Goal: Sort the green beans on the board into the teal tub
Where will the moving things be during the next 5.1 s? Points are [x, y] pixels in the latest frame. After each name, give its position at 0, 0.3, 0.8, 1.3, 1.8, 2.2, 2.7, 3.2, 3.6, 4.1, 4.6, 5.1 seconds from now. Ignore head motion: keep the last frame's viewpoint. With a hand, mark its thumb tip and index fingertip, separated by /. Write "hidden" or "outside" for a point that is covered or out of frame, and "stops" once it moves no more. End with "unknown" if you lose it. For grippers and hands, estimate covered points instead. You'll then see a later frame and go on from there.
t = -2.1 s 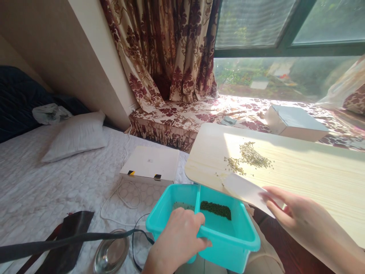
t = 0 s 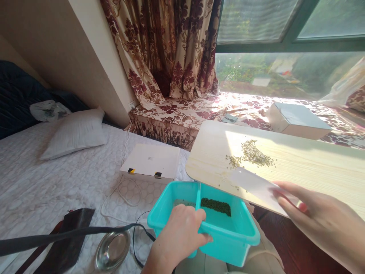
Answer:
teal divided plastic tub: [205, 221] [210, 225] [211, 225] [220, 228] [220, 227] [218, 227] [210, 224] [215, 227] [215, 227] [218, 227] stops
white plastic scraper: [260, 189] [254, 192] [271, 195] [267, 196] [265, 198] [259, 199] [240, 191] [262, 191] [258, 190] [262, 195] stops
left hand: [211, 239]/[199, 230] [214, 243]/[204, 233] [217, 244]/[206, 233] [225, 249]/[213, 237] [224, 248]/[212, 237] [223, 248]/[211, 235] [216, 243]/[204, 232] [221, 247]/[208, 236] [220, 246]/[208, 235] [224, 249]/[211, 236] stops
right hand: [274, 192]/[267, 190] [273, 192]/[265, 192] [292, 201]/[284, 197] [290, 201]/[281, 200] [286, 201]/[277, 203] [281, 202]/[271, 202] [260, 197]/[252, 196] [282, 193]/[272, 192] [276, 193]/[266, 191] [284, 199]/[275, 199] stops

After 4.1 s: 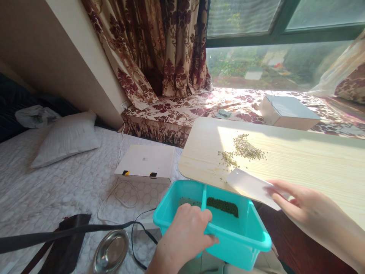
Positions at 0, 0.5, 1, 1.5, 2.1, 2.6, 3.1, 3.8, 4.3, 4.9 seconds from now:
teal divided plastic tub: [212, 222] [212, 223] [212, 223] [211, 223] [212, 223] [211, 224] [214, 223] [212, 222] [210, 220] [228, 223]
white plastic scraper: [253, 187] [255, 189] [253, 189] [252, 189] [248, 189] [248, 184] [244, 183] [242, 186] [240, 185] [249, 179]
left hand: [218, 243]/[205, 231] [218, 243]/[205, 231] [218, 243]/[206, 231] [218, 242]/[206, 230] [218, 243]/[206, 230] [218, 243]/[206, 230] [218, 243]/[207, 231] [217, 241]/[206, 228] [215, 239]/[203, 228] [228, 249]/[223, 239]
right hand: [272, 190]/[264, 191] [271, 191]/[266, 194] [271, 191]/[265, 192] [272, 192]/[264, 195] [267, 191]/[260, 192] [267, 188]/[260, 187] [260, 186]/[253, 186] [259, 188]/[252, 188] [254, 188]/[248, 189] [266, 184]/[259, 182]

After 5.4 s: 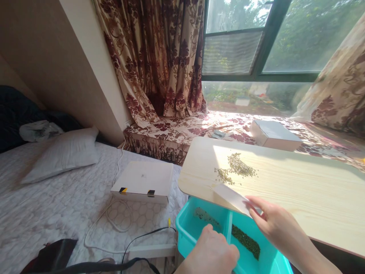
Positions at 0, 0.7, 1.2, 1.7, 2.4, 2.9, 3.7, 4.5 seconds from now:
teal divided plastic tub: [231, 245] [228, 241] [220, 236] [225, 237] [211, 237] [205, 239] [201, 235] [197, 235]
white plastic scraper: [234, 199] [220, 194] [220, 187] [249, 185] [224, 182] [214, 168] [192, 168] [195, 171]
left hand: outside/[227, 260] outside/[225, 255] [228, 270]/[214, 250] [232, 269]/[219, 254] [218, 266]/[205, 252] [211, 264]/[198, 248] [206, 256]/[194, 246] [203, 252]/[192, 242]
right hand: [248, 204]/[241, 203] [234, 196]/[227, 195] [232, 189]/[226, 189] [263, 189]/[258, 187] [238, 186]/[232, 185] [225, 169]/[220, 167] [201, 165]/[196, 166] [204, 167]/[200, 169]

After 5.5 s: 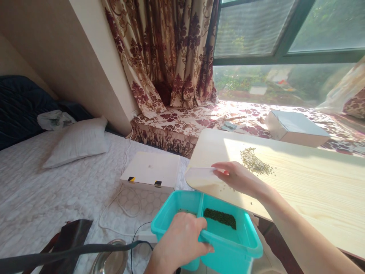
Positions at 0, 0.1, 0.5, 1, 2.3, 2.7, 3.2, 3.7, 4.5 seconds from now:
teal divided plastic tub: [206, 231] [207, 231] [211, 235] [211, 236] [228, 246] [226, 242] [223, 238] [220, 237] [211, 232]
white plastic scraper: [200, 171] [200, 172] [206, 179] [209, 180] hidden [266, 206] [259, 203] [256, 202] [254, 202]
left hand: [211, 249]/[201, 239] [212, 249]/[201, 240] [219, 254]/[206, 243] [218, 253]/[205, 241] [234, 272]/[218, 251] [232, 266]/[216, 248] [228, 261]/[213, 243] [225, 258]/[213, 240] [217, 251]/[206, 239]

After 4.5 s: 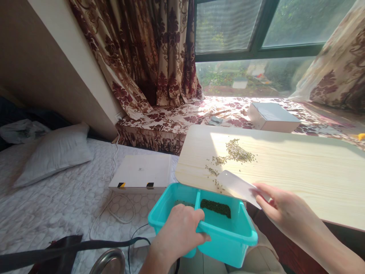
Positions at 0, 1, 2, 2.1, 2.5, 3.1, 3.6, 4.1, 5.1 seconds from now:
teal divided plastic tub: [203, 222] [203, 223] [199, 215] [199, 215] [203, 218] [199, 222] [202, 222] [206, 224] [206, 225]
white plastic scraper: [238, 188] [238, 193] [223, 189] [229, 191] [236, 186] [230, 199] [238, 182] [234, 183] [230, 182]
left hand: [209, 239]/[198, 230] [209, 237]/[197, 230] [205, 236]/[198, 231] [205, 236]/[198, 231] [209, 241]/[199, 229] [204, 242]/[195, 231] [207, 244]/[198, 231] [212, 247]/[202, 232] [212, 245]/[200, 233]
right hand: [254, 194]/[250, 197] [254, 197]/[248, 199] [239, 189]/[233, 192] [244, 193]/[240, 197] [251, 191]/[247, 195] [249, 200]/[242, 200] [251, 184]/[244, 185] [249, 186]/[244, 189] [243, 185]/[241, 190]

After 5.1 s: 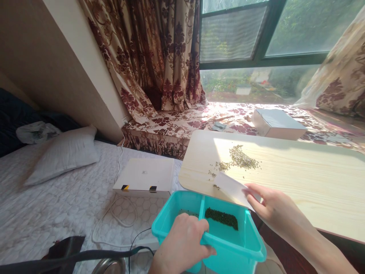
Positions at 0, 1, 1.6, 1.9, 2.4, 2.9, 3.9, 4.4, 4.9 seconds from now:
teal divided plastic tub: [209, 232] [203, 231] [199, 231] [199, 230] [199, 230] [199, 231] [198, 230] [198, 229] [212, 235]
white plastic scraper: [233, 189] [232, 193] [232, 192] [231, 193] [231, 193] [235, 195] [231, 196] [228, 197] [246, 193]
left hand: [215, 253]/[203, 240] [209, 249]/[199, 236] [205, 248]/[195, 237] [205, 247]/[195, 238] [205, 248]/[194, 239] [205, 247]/[195, 238] [204, 246]/[195, 237] [203, 245]/[193, 238] [218, 254]/[206, 241]
right hand: [246, 192]/[244, 197] [245, 194]/[241, 198] [245, 194]/[241, 197] [245, 195]/[241, 198] [245, 195]/[240, 198] [250, 196]/[244, 200] [247, 197]/[240, 199] [243, 198]/[238, 200] [261, 196]/[259, 200]

